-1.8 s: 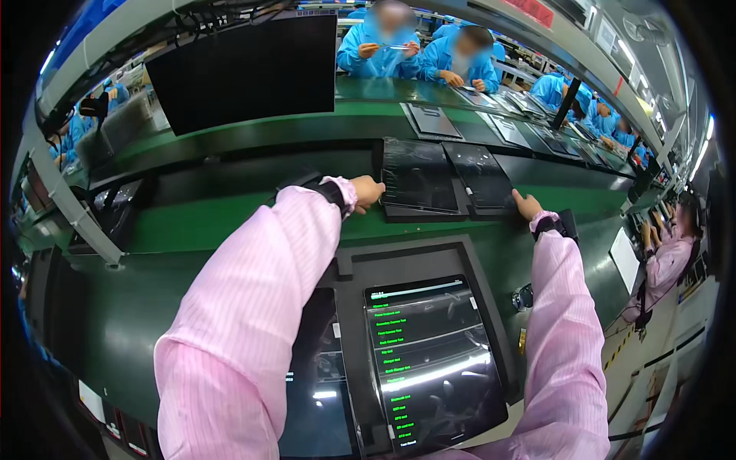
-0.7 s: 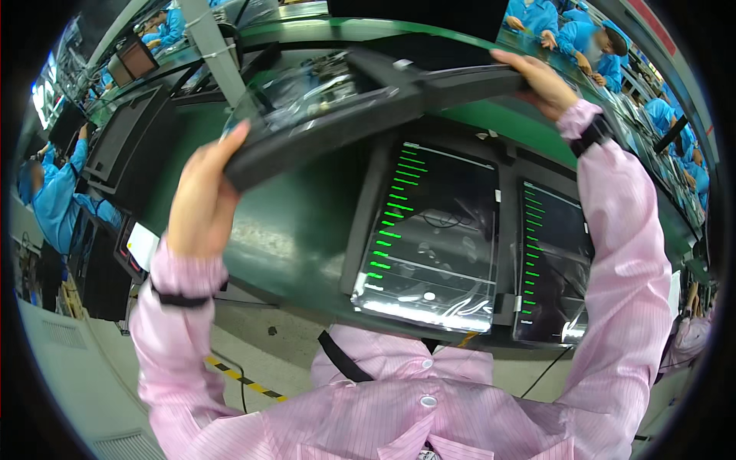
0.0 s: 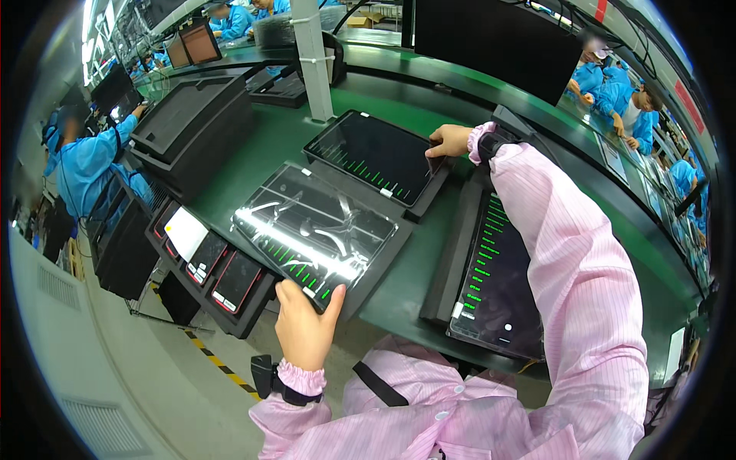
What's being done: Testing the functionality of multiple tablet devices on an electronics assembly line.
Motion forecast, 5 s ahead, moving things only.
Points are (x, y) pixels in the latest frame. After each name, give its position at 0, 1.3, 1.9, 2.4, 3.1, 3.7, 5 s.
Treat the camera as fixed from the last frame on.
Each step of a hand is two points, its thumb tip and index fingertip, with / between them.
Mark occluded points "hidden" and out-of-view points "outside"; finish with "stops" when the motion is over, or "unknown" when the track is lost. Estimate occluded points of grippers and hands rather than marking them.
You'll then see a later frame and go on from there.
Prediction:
black foam tray with two tablets, one with red and green screen buttons: (351, 201) (390, 183) stops
small test card with yellow tape tab: (527, 367) (516, 398) hidden hidden hidden hidden hidden
left hand: (344, 289)/(303, 296) (521, 349)/(529, 303) (525, 237)/(530, 236) (504, 224)/(517, 213) (488, 335)/(514, 322) (481, 350)/(522, 338) (476, 267)/(498, 254)
right hand: (423, 156)/(433, 145) (494, 406)/(495, 411) (626, 287)/(625, 287) (621, 271)/(614, 268) (621, 349)/(622, 338) (632, 339)/(623, 335) (600, 312)/(594, 300)

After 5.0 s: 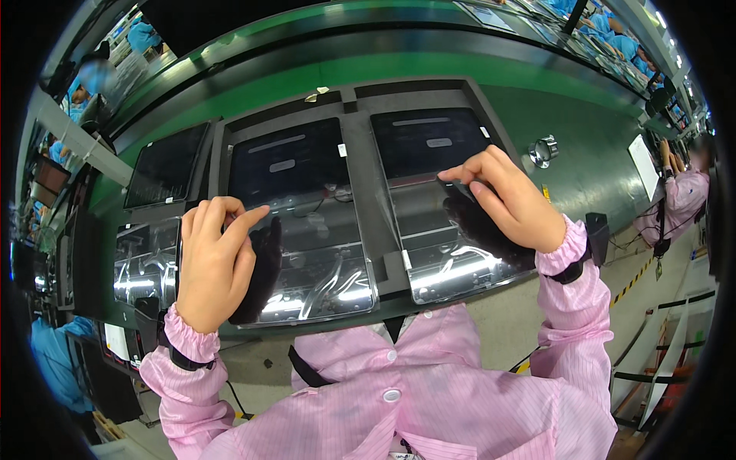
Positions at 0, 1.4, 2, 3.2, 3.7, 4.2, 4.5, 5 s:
black foam tray with two tablets: (370, 201) (370, 201) (370, 201) (365, 98) (352, 54) (332, 64) stops
black tablet with protective film: hidden hidden hidden (306, 218) (306, 218) (303, 196) (299, 196) (311, 230)
black tablet with protective film: hidden hidden hidden (434, 192) (434, 192) (431, 174) (438, 161) (443, 204)
left hand: (241, 243)/(257, 213) (270, 254)/(266, 190) (313, 330)/(227, 238) (204, 138)/(190, 153) (301, 87)/(287, 75) (332, 283)/(352, 221) (313, 269)/(339, 236) (329, 313)/(354, 291)
right hand: (480, 187)/(460, 177) (568, 172)/(570, 152) (545, 166)/(558, 137) (529, 111)/(528, 112) (447, 54)/(451, 48) (458, 252)/(426, 196) (471, 208)/(458, 179) (539, 205)/(538, 194)

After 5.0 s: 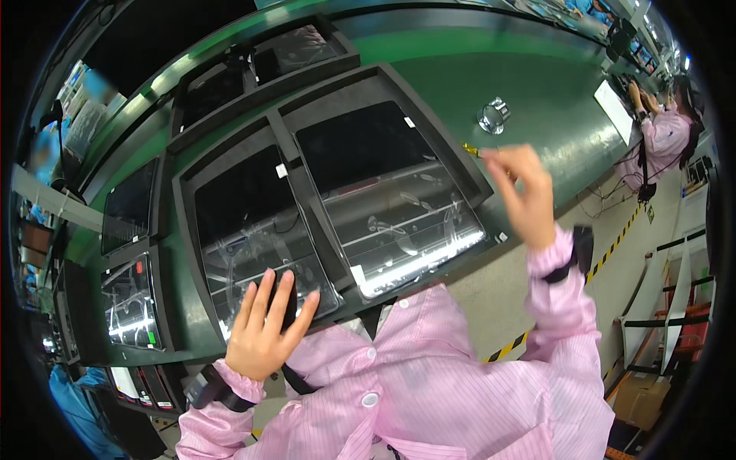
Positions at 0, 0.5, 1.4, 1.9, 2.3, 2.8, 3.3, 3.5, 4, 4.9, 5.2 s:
black tablet with protective film: (259, 242) (255, 230) (255, 230) (255, 230) (255, 230) (255, 230) (256, 230) (264, 238) (270, 238) (271, 226) (273, 222)
small test card with yellow tape tab: (471, 151) (515, 220) (477, 262) (473, 259) (474, 258) (486, 238) stops
small test card with yellow tape tab: (506, 160) (506, 160) (506, 160) (506, 160) (506, 160) (506, 160) (515, 142) (500, 205) (344, 328) (377, 279) (388, 271)
left hand: (294, 319)/(311, 294) (411, 285)/(409, 219) (455, 274)/(445, 213) (447, 253)/(443, 216) (447, 254)/(445, 215) (463, 239)/(454, 197) (291, 313)/(268, 261) (307, 319)/(280, 272) (321, 311)/(311, 264) (358, 297)/(324, 254) (359, 292)/(330, 251)
right hand: (493, 169)/(489, 159) (504, 215)/(508, 208) (475, 263)/(476, 246) (466, 255)/(468, 221) (468, 254)/(469, 223) (510, 187)/(504, 193) (515, 148)/(520, 148) (504, 206)/(502, 194) (348, 314)/(355, 318) (392, 262)/(383, 260) (392, 261)/(389, 257)

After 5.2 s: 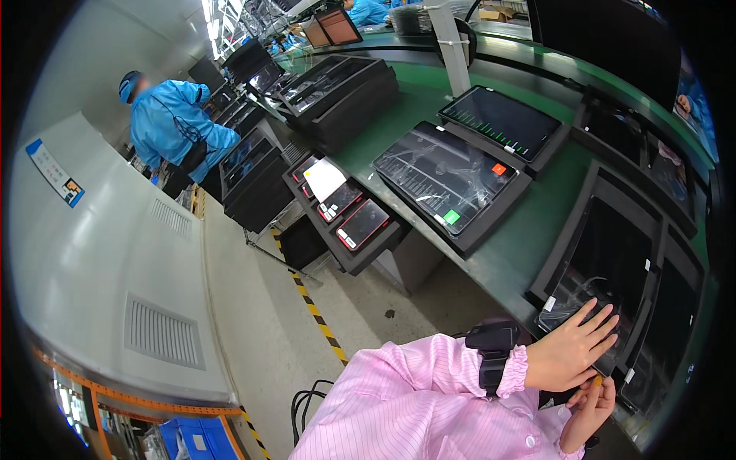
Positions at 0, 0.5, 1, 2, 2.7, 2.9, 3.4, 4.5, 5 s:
left hand: (590, 376)/(610, 336) (588, 375)/(609, 337) (588, 373)/(607, 336) (584, 373)/(608, 340) (576, 363)/(606, 339) (575, 362)/(606, 339) (634, 252)/(645, 238) (602, 298)/(644, 239) (591, 273)/(620, 219)
right hand: (602, 379)/(600, 374) (597, 379)/(596, 373) (598, 376)/(599, 367) (597, 382)/(590, 376) (584, 381)/(575, 376) (587, 381)/(579, 375) (686, 322)/(693, 316) (681, 333)/(694, 310) (663, 373)/(661, 364)

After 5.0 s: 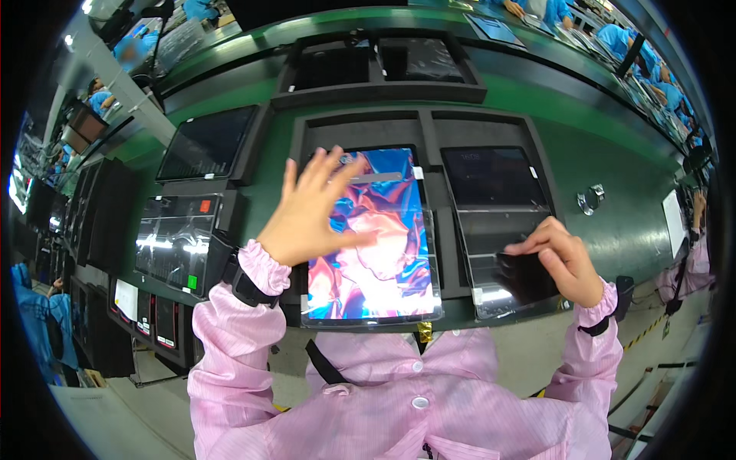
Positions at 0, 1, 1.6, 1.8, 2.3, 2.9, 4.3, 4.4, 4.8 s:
small test card with yellow tape tab: (556, 306) (556, 306) (556, 306) (556, 306) (556, 306) (556, 306) (556, 306) (556, 306) (597, 288)
small test card with yellow tape tab: (424, 332) (424, 332) (424, 332) (424, 332) (424, 332) (424, 332) (562, 302) (564, 303) (595, 288)
left hand: (358, 228)/(353, 156) (280, 211)/(275, 182) (284, 302)/(303, 277) (288, 314)/(297, 264) (261, 302)/(267, 235) (250, 296)/(254, 236) (512, 326)/(539, 279) (517, 323)/(542, 268) (498, 317)/(538, 267)
right hand: (538, 250)/(526, 243) (569, 246)/(572, 220) (557, 293)/(550, 284) (570, 286)/(563, 272) (578, 289)/(576, 243) (556, 337)/(551, 304) (559, 307)/(544, 309) (554, 312)/(538, 312) (593, 292)/(586, 295)

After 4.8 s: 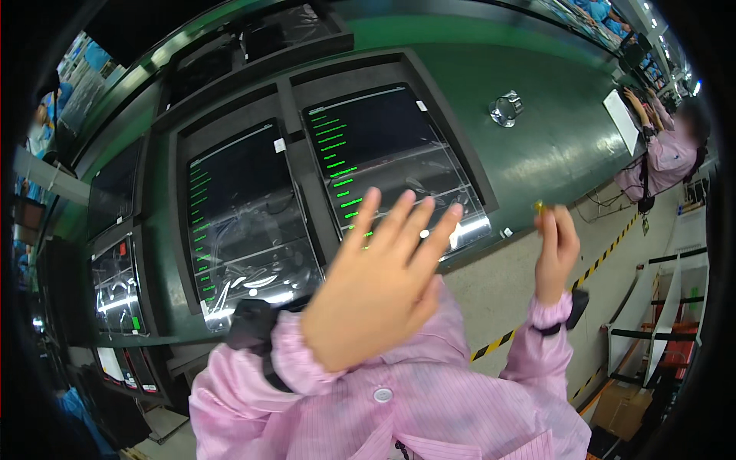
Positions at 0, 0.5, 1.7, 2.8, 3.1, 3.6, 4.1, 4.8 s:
small test card with yellow tape tab: (539, 208) (478, 129) stops
small test card with yellow tape tab: (541, 208) (507, 139) stops
left hand: (414, 273)/(441, 203) (220, 179)/(230, 147) (263, 324)/(271, 293) (206, 273)/(196, 227) (220, 255)/(218, 203) (234, 259)/(237, 211) (226, 262)/(230, 204) (251, 322)/(164, 254)
right hand: (541, 213)/(533, 218) (389, 98)/(378, 80) (498, 221)/(488, 213) (412, 202)/(399, 156) (449, 195)/(442, 149) (455, 182)/(446, 150) (521, 136)/(527, 113) (504, 121)/(521, 89)

